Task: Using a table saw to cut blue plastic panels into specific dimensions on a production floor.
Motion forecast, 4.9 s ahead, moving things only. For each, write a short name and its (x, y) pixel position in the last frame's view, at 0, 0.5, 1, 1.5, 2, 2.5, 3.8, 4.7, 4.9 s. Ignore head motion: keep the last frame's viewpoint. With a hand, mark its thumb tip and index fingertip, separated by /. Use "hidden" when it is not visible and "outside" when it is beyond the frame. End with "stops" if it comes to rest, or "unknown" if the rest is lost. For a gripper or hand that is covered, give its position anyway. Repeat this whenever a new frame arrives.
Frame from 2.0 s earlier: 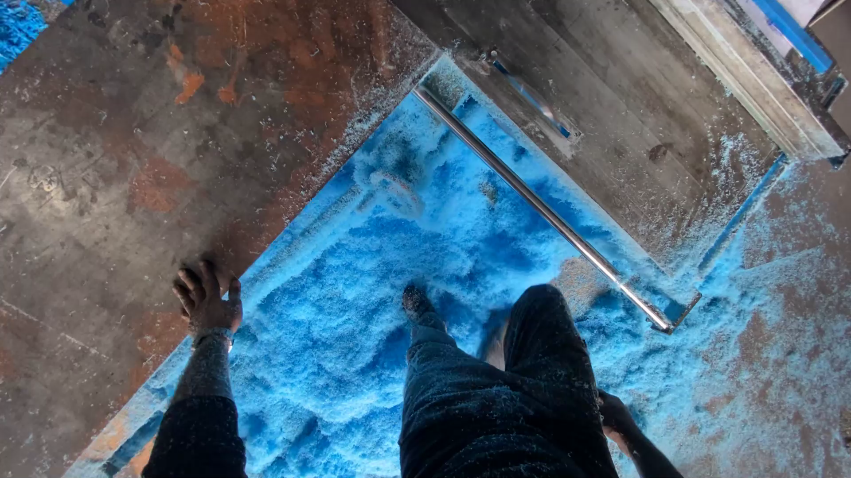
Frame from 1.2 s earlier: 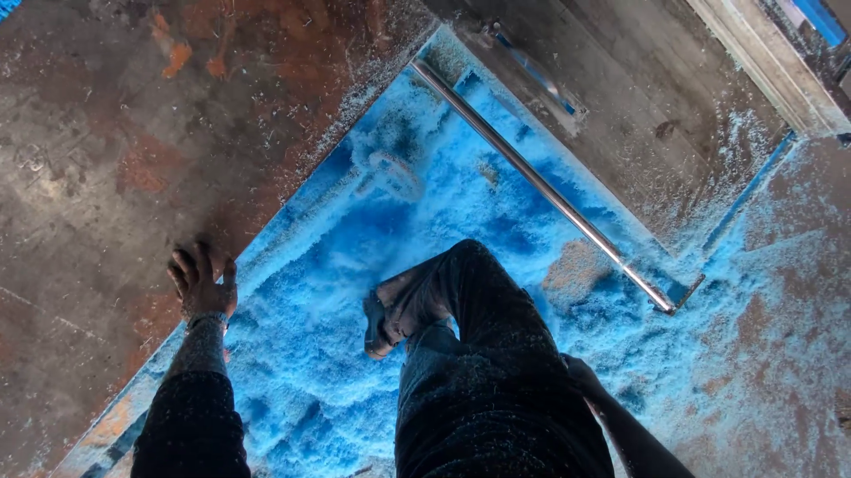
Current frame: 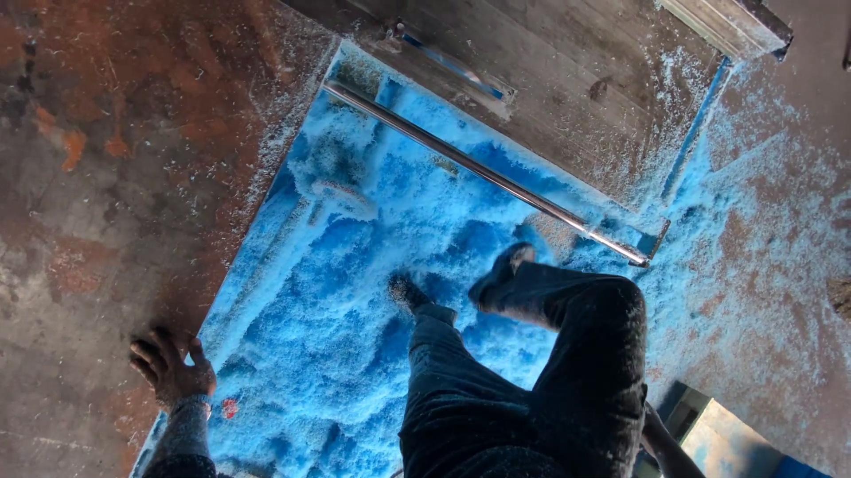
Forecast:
long blue plastic panel: hidden hidden hidden hidden hidden hidden (20, 129) (126, 225) (126, 236)
left hand: (195, 342)/(153, 331) (198, 335)/(158, 328) (196, 331)/(153, 322) (200, 323)/(157, 314) (200, 323)/(159, 312) (186, 299)/(135, 295) (206, 311)/(206, 318) (90, 251)/(76, 266) (99, 280)/(76, 292)
right hand: (620, 409)/(608, 401) (571, 368)/(562, 359) (564, 342)/(558, 335) (571, 350)/(563, 354) (571, 344)/(562, 352) (540, 306)/(533, 302) (402, 218)/(408, 225) (217, 273)/(235, 286) (200, 301)/(228, 311)

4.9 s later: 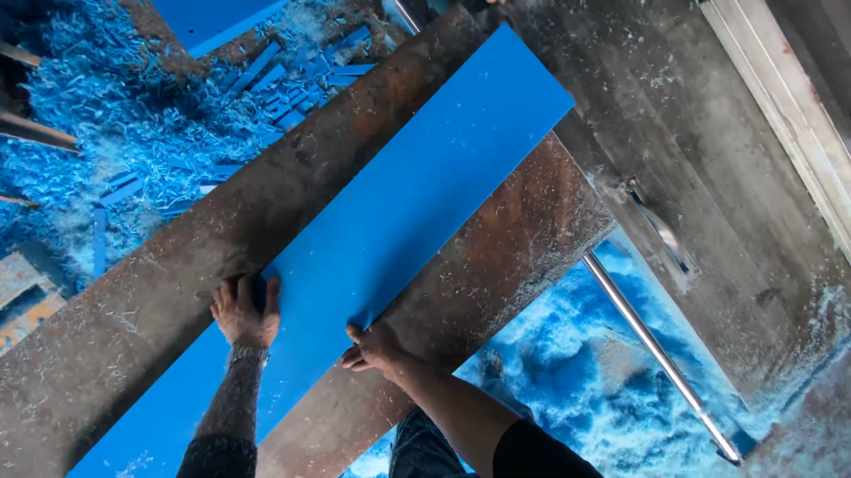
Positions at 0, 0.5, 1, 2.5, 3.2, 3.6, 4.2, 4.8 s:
long blue plastic panel: (339, 266) (360, 275) (387, 317) (529, 428) (638, 317) (669, 313) (654, 324) (660, 318)
rusty metal sliding table: (219, 252) (306, 238) (341, 275) (415, 408) (467, 313) stops
left hand: (281, 280)/(249, 276) (284, 313)/(254, 311) (279, 345)/(244, 346) (432, 429)/(392, 430) (578, 300)/(536, 298) (597, 296)/(565, 296) (566, 330)/(530, 330) (535, 329)/(496, 329)
right hand: (346, 323)/(359, 337) (348, 377)/(361, 377) (487, 319)/(481, 335) (538, 421)/(532, 467) (738, 264)/(724, 273) (786, 131)/(763, 131) (772, 310)/(762, 318) (635, 353)/(627, 381)

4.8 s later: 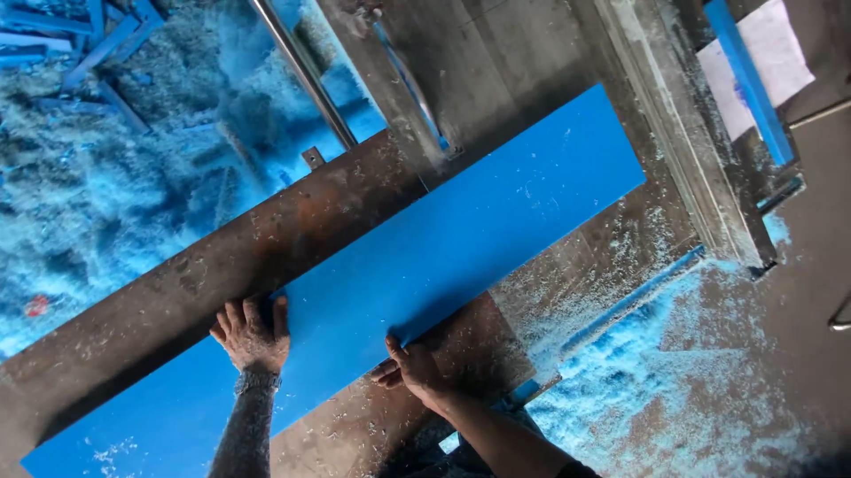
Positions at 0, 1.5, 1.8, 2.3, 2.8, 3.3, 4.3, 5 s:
long blue plastic panel: (348, 303) (323, 291) (350, 274) (384, 237) (360, 250) (373, 248) (367, 241) (362, 227)
rusty metal sliding table: (193, 299) (193, 299) (193, 299) (193, 299) (193, 299) (193, 299) (235, 401) (236, 399)
left hand: (284, 304)/(250, 300) (376, 355)/(320, 304) (356, 340)/(302, 291) (360, 321)/(315, 261) (358, 325)/(312, 263) (365, 323)/(317, 263) (350, 323)/(308, 255) (353, 303)/(306, 241)
right hand: (388, 339)/(380, 366) (530, 277)/(540, 260) (532, 248)/(536, 181) (553, 218)/(557, 161) (548, 220)/(551, 164) (555, 215)/(556, 160) (548, 218)/(551, 163) (546, 201)/(551, 144)

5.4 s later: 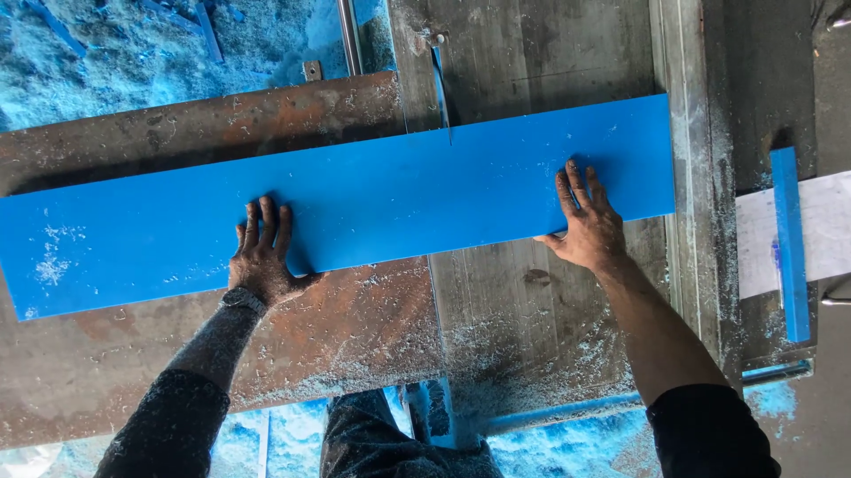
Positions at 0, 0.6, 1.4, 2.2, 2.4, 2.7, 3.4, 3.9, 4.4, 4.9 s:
long blue plastic panel: (343, 206) (341, 197) (355, 168) (276, 150) (262, 157) (243, 209) (226, 298) (226, 342) (330, 318) (430, 268)
short blue plastic panel: hidden hidden hidden (561, 71) (555, 52) (557, 29) (278, 201) stops
rusty metal sliding table: (193, 319) (192, 306) (222, 255) (283, 240) (273, 257) (265, 296) (178, 386) (234, 297) stops
left hand: (318, 276)/(285, 205) (315, 271)/(279, 198) (316, 246)/(282, 173) (313, 212)/(273, 145) (299, 219)/(264, 157) (295, 265)/(262, 210) (302, 343)/(272, 293) (280, 319)/(241, 280) (388, 289)/(352, 257) (448, 245)/(426, 214)
right hand: (544, 232)/(558, 176) (538, 224)/(555, 164) (533, 201)/(548, 140) (531, 166)/(548, 102) (538, 152)/(551, 82) (589, 100)/(588, 88) (424, 373)/(436, 368) (310, 363)/(305, 384) (423, 340)/(406, 366) (533, 292)/(516, 309)

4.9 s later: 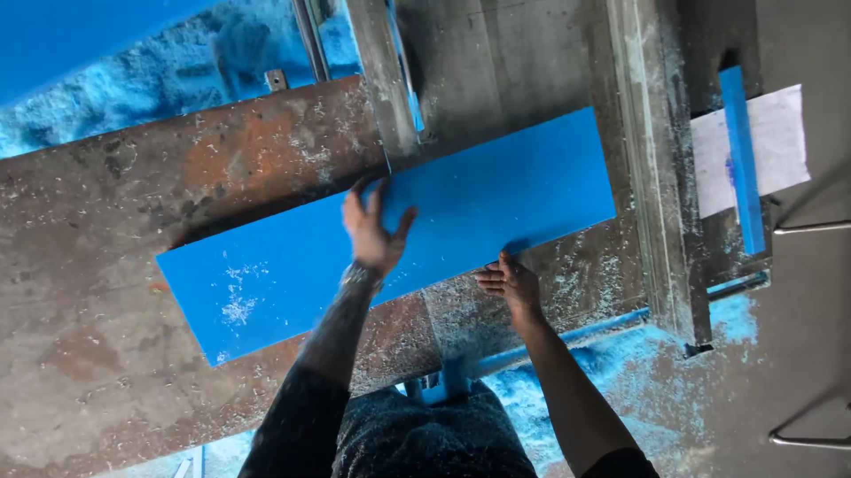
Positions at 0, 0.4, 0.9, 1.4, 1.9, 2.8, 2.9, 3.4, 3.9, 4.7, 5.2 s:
long blue plastic panel: (399, 232) (395, 235) (419, 213) (417, 210) (427, 201) (415, 211) (419, 212) (416, 206) (409, 202) (416, 187) (415, 181)
rusty metal sliding table: (153, 279) (153, 279) (153, 279) (153, 279) (153, 279) (153, 279) (153, 279) (186, 286) (189, 275) (181, 279) (190, 263)
left hand: (415, 208)/(390, 176) (240, 293)/(182, 315) (252, 265)/(198, 278) (245, 253)/(192, 267) (264, 252)/(204, 260) (322, 293)/(289, 239) (327, 292)/(291, 239) (325, 289)/(290, 235) (319, 283)/(281, 228) (321, 275)/(283, 217) (316, 269)/(278, 209)
right hand: (506, 250)/(490, 268) (529, 243)/(512, 266) (559, 227)/(536, 253) (558, 226)/(533, 250) (563, 219)/(539, 240) (522, 250)/(544, 191) (526, 246)/(546, 189) (527, 236)/(546, 177) (523, 234)/(543, 174) (526, 220)/(545, 162) (526, 218)/(549, 155)

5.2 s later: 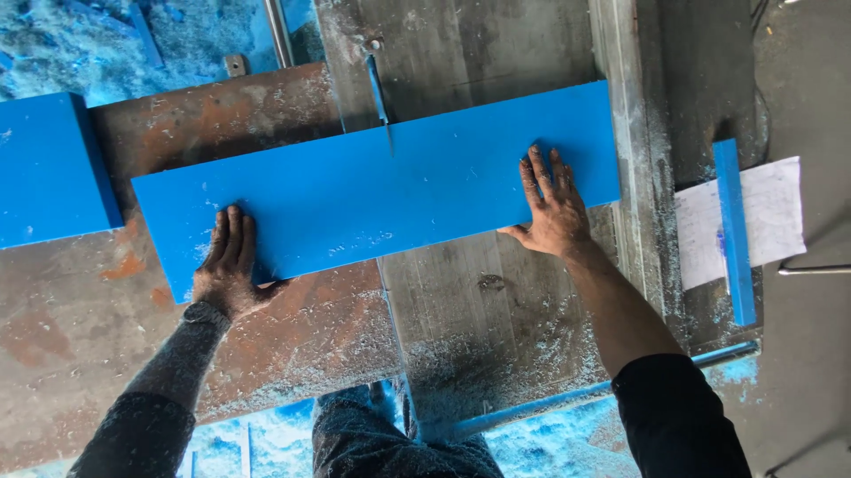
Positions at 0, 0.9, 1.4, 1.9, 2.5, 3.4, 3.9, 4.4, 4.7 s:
long blue plastic panel: (386, 189) (377, 172) (369, 163) (363, 152) (251, 163) (262, 281) (303, 324) (453, 252) (510, 228)
short blue plastic panel: hidden hidden hidden hidden (491, 29) hidden hidden hidden (100, 124)
rusty metal sliding table: (146, 266) (142, 264) (143, 240) (135, 230) (126, 241) (112, 307) (182, 310) stops
left hand: (288, 276)/(248, 216) (282, 267)/(238, 207) (271, 250)/(229, 187) (268, 241)/(225, 173) (255, 238)/(214, 187) (227, 357)/(226, 328) (241, 360)/(206, 367) (385, 304)/(352, 285) (446, 294)/(411, 265)
right hand: (502, 227)/(520, 162) (495, 207)/(515, 143) (491, 199)/(513, 134) (489, 190)/(511, 122) (531, 75)/(538, 51) (428, 335)/(434, 310) (406, 353)/(428, 331) (554, 284)/(569, 275) (599, 250)/(628, 248)

